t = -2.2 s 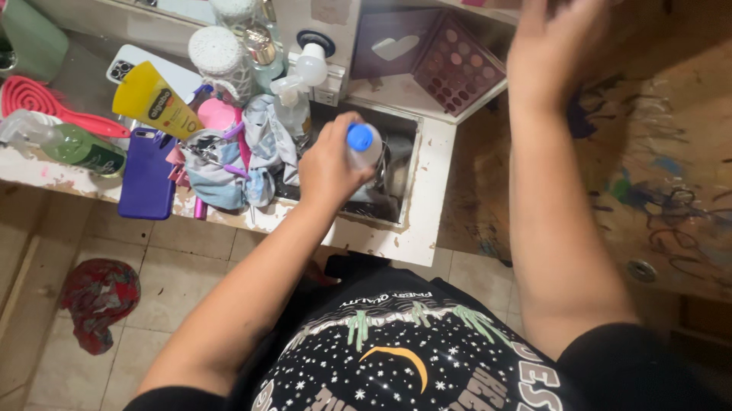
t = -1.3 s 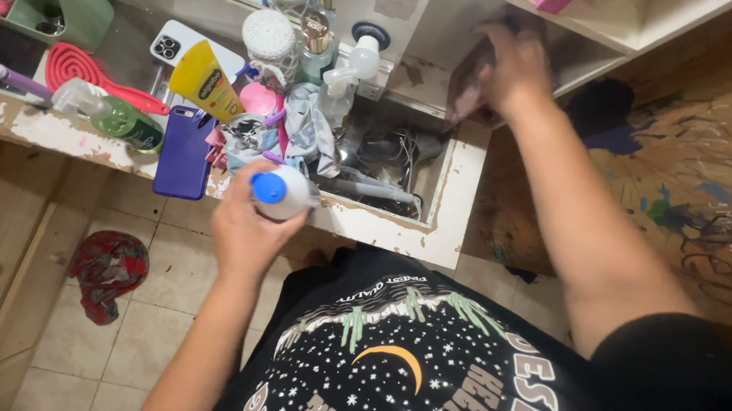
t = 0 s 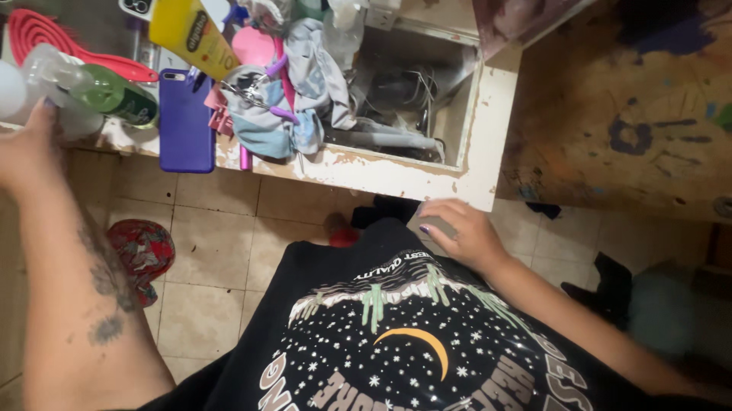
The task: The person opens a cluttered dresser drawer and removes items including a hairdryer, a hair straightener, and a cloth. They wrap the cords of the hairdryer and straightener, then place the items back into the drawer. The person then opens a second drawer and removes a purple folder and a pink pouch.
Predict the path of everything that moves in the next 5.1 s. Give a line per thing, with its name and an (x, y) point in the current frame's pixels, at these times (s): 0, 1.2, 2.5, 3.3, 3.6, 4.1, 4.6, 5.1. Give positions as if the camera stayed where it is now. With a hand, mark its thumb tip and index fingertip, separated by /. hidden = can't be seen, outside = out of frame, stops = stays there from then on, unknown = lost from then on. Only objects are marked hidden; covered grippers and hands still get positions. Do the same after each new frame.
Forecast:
white bottle with blue cap: (34, 103) (201, 152) stops
wooden drawer with white front: hidden (385, 205) (403, 246) (380, 262) (377, 266) (382, 264) (396, 261) (407, 237)
white hair straightener: (383, 138) (383, 138) (383, 138) (383, 138) (383, 138) (383, 138) (371, 262) (376, 255)
left hand: (53, 113)/(39, 125) (295, 180)/(274, 183) (297, 266)/(273, 273) (307, 300)/(301, 304) (306, 300)/(301, 303) (313, 300)/(312, 304) (351, 310)/(347, 322) (373, 273)/(355, 264)
right hand: (427, 230)/(425, 215) (461, 235)/(468, 230) (468, 324)/(471, 314) (447, 303)/(445, 290) (443, 308)/(441, 295) (442, 304)/(445, 292) (422, 279)/(424, 252) (423, 272)/(416, 247)

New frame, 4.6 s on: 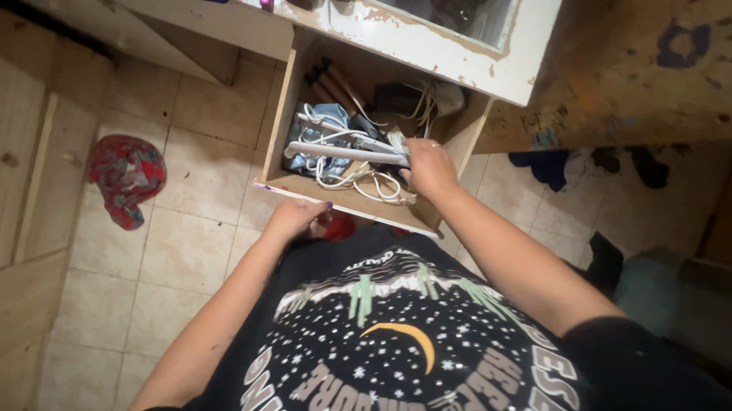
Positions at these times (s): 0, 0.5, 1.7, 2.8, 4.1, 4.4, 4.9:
wooden drawer with white front: (368, 135) (387, 95) stops
white hair straightener: (349, 152) (358, 145) outside outside stops
copper and black triple-barrel hair waver: (355, 112) (355, 112) (355, 112) (355, 112) (371, 112) (426, 55) outside
light blue and purple satin bonnet: (320, 135) (320, 135) (320, 135) (320, 135) (350, 140) (396, 147) (459, 22)
left hand: (325, 199)/(321, 213) (353, 169)/(335, 161) outside (299, 118)/(298, 112) (335, 145)/(328, 132) (365, 145)/(370, 119) (396, 50)/(413, 0)
right hand: (403, 171)/(407, 141) (407, 169)/(402, 143) outside (472, 65)/(479, 43) (418, 162)/(417, 146) (492, 145)/(484, 109) outside

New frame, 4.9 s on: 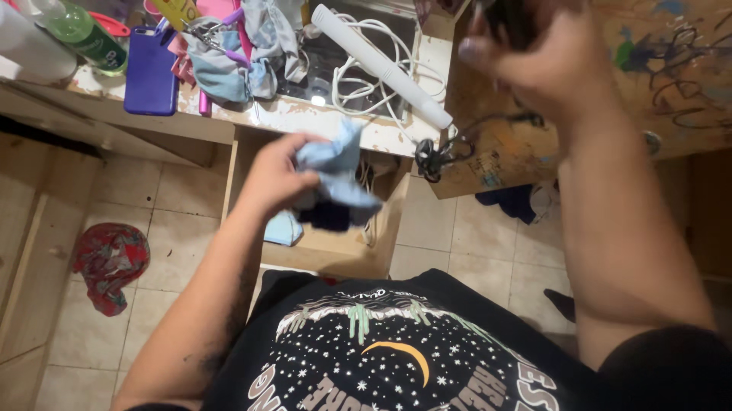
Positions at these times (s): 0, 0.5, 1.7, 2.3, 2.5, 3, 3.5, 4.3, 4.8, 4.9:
copper and black triple-barrel hair waver: (503, 17) hidden (394, 23) (400, 33) (469, 108) stops
light blue and purple satin bonnet: (337, 177) (315, 52) (318, 51) (361, 113) stops
small light blue satin cloth: (282, 228) (282, 228) (282, 228) (274, 201) (279, 206) (300, 181) hidden hidden hidden hidden
purple and silver hair dryer: (342, 154) (342, 154) (342, 154) (342, 154) (342, 154) (342, 154) (342, 154) (381, 180) (360, 201) (361, 208)
left hand: (317, 178)/(327, 145) (294, 67)/(267, 31) (318, 95)/(282, 42) (270, 190)/(270, 177) (271, 196)/(273, 193) (296, 195)/(290, 182) unknown
right hand: (472, 55)/(494, 41) outside (415, 67)/(422, 45) (423, 76)/(426, 55) (422, 83)/(426, 59) (406, 101)/(418, 82) (387, 179)/(392, 167) (380, 209)/(391, 214) (381, 227)/(382, 221) (386, 234)/(383, 225)

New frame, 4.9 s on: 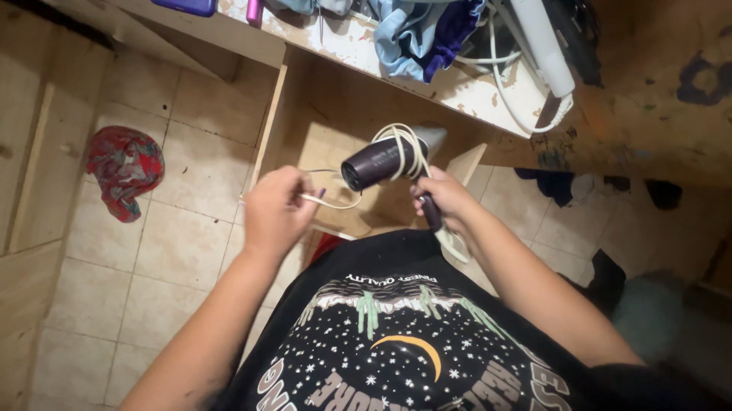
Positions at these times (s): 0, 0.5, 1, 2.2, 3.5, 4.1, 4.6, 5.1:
purple and silver hair dryer: (395, 156) (489, 177) (590, 76) (285, 192) (306, 134) (297, 205) (295, 132) (304, 143)
left hand: (318, 190)/(305, 190) (116, 162)/(131, 203) (128, 233)/(126, 242) (244, 247)/(236, 218) (283, 223)/(282, 212) (230, 212)/(238, 205) (315, 265)/(326, 253) (304, 208)/(318, 201)
right hand: (417, 188)/(413, 177) (495, 209)/(494, 196) (582, 124)/(583, 124) (326, 216)/(311, 191) (360, 142)/(353, 181) (340, 229)/(332, 213) (331, 180)/(332, 157) (357, 195)/(347, 192)

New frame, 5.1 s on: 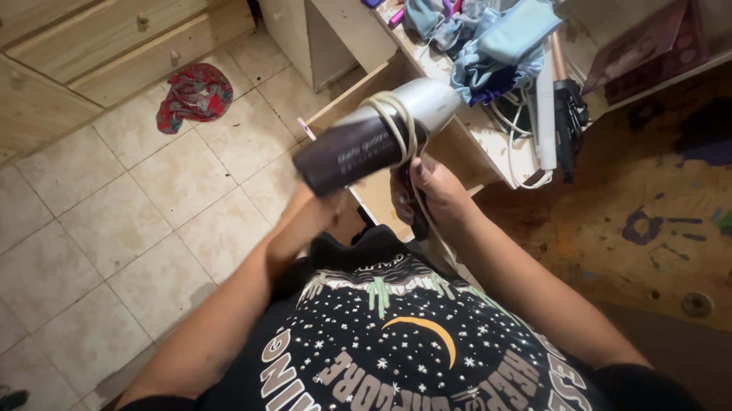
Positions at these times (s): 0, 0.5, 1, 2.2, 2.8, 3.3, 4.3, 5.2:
purple and silver hair dryer: (380, 135) (362, 178) (389, 124) (384, 126) (454, 115) (458, 111) (483, 138) (476, 151)
left hand: (346, 181)/(357, 184) (321, 148)/(325, 152) (369, 223)/(366, 236) (382, 172)/(381, 179) (408, 214)/(408, 206) (372, 198)/(361, 173) (366, 190)/(360, 131) (367, 178)/(371, 167)
right hand: (417, 161)/(399, 170) (396, 196)/(390, 190) (406, 156)/(403, 155) (399, 164)/(396, 156) (422, 159)/(393, 141) (392, 178)/(397, 134) (408, 192)/(410, 165) (395, 195)/(399, 172)

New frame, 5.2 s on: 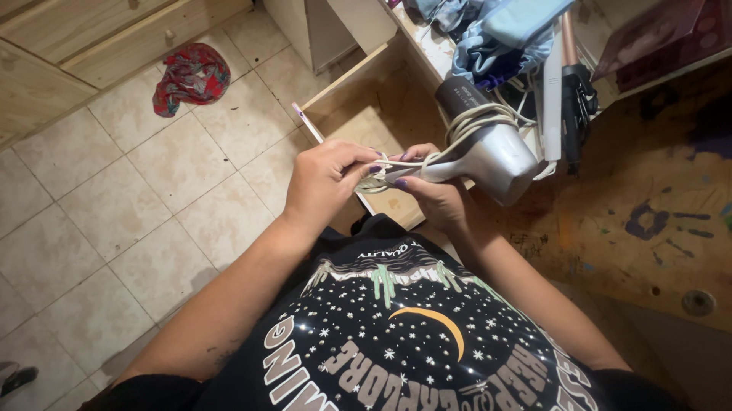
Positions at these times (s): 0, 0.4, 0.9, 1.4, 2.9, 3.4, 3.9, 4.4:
purple and silver hair dryer: (486, 137) (479, 139) (492, 140) (486, 126) (418, 152) (411, 152) (416, 144) (418, 130)
left hand: (372, 166)/(375, 155) (371, 163)/(371, 156) (377, 165)/(378, 158) (396, 167)/(392, 161) (380, 194)/(381, 194) (384, 185)/(391, 173) (386, 170)/(393, 163) (396, 154)/(394, 139)
right hand: (401, 183)/(406, 159) (402, 184)/(402, 161) (410, 189)/(412, 163) (414, 189)/(419, 161) (396, 169)/(396, 176) (395, 176)/(395, 184) (400, 174)/(408, 181) (398, 162)/(411, 162)

